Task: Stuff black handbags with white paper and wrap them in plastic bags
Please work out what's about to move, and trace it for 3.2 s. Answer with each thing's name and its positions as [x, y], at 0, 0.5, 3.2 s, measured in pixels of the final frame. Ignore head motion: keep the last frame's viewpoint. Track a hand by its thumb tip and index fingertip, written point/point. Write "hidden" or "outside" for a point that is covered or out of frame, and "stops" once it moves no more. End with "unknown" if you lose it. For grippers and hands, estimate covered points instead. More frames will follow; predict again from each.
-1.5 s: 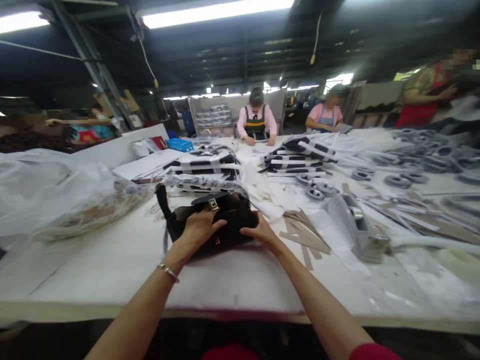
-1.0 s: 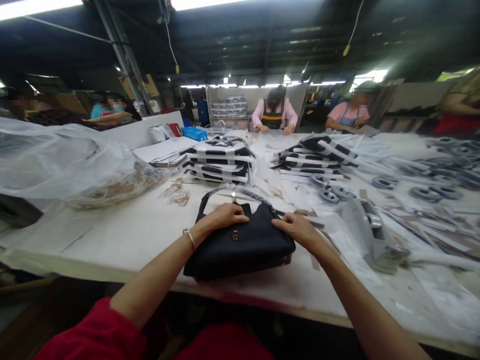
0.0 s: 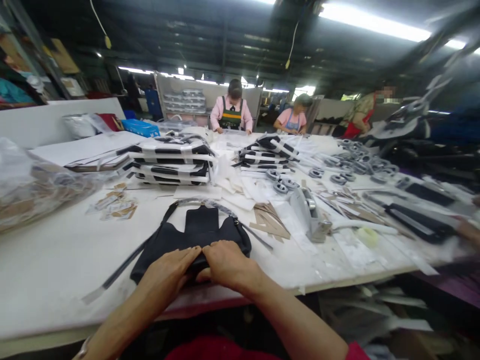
left hand: [185, 270]/[200, 252] [184, 270]/[194, 264] [193, 272]/[203, 254]
right hand: [196, 275]/[204, 258] [200, 251]/[192, 254] unknown

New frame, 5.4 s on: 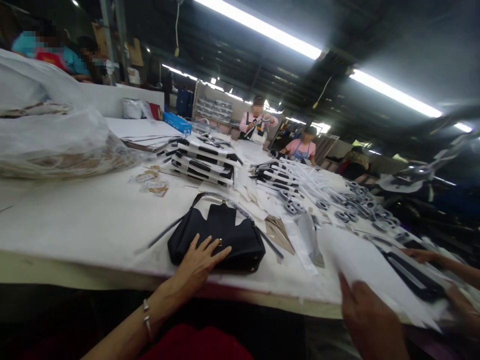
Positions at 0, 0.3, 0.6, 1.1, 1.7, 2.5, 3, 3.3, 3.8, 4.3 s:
black handbag: [217, 240] [203, 233] [211, 233] [218, 236] stops
white paper sheet: [364, 272] [230, 228] [218, 232] [217, 228] [223, 232] [223, 226] stops
left hand: [201, 261]/[231, 247] [215, 261]/[229, 249] [213, 261]/[222, 252] [202, 259]/[212, 251] [207, 254]/[213, 250] [209, 256]/[213, 244] [214, 256]/[225, 233] [211, 255]/[224, 240] [207, 254]/[224, 243] [208, 255]/[223, 247]
right hand: [325, 270]/[315, 273] [225, 240]/[217, 235] [229, 250]/[217, 239] [217, 243]/[214, 235] [210, 270]/[213, 239] [219, 267]/[213, 239] [225, 259]/[221, 241] [228, 259]/[224, 242] [225, 265]/[222, 245] [225, 264]/[220, 244]

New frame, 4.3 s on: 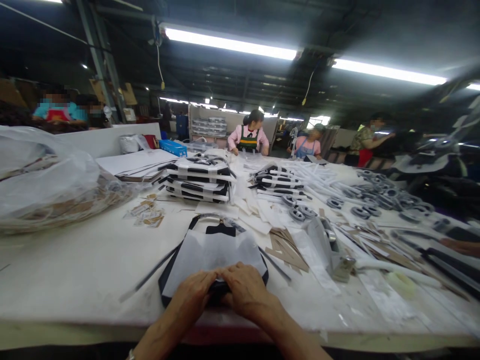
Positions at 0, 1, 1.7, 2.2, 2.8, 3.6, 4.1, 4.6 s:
white paper sheet: [215, 256] [215, 256] [212, 259] [212, 260] [209, 266] [218, 261] stops
left hand: [204, 291]/[220, 278] [208, 290]/[221, 275] [206, 295]/[222, 284] [205, 299]/[222, 285] [201, 301]/[221, 287] [223, 281]/[224, 261] [219, 278]/[219, 260] [217, 280]/[221, 269]
right hand: [222, 300]/[215, 276] [228, 293]/[224, 281] [223, 298]/[216, 274] [224, 301]/[217, 274] [212, 277]/[213, 255] [223, 286]/[222, 266] [223, 286]/[221, 267] [224, 290]/[220, 272]

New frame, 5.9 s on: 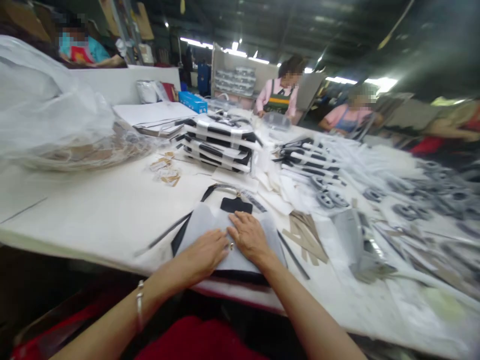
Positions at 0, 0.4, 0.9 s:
left hand: [224, 250]/[231, 241] [229, 228]/[234, 227] [232, 230]/[234, 227]
right hand: [229, 226]/[229, 214] [237, 221]/[237, 211] [238, 220]/[237, 221]

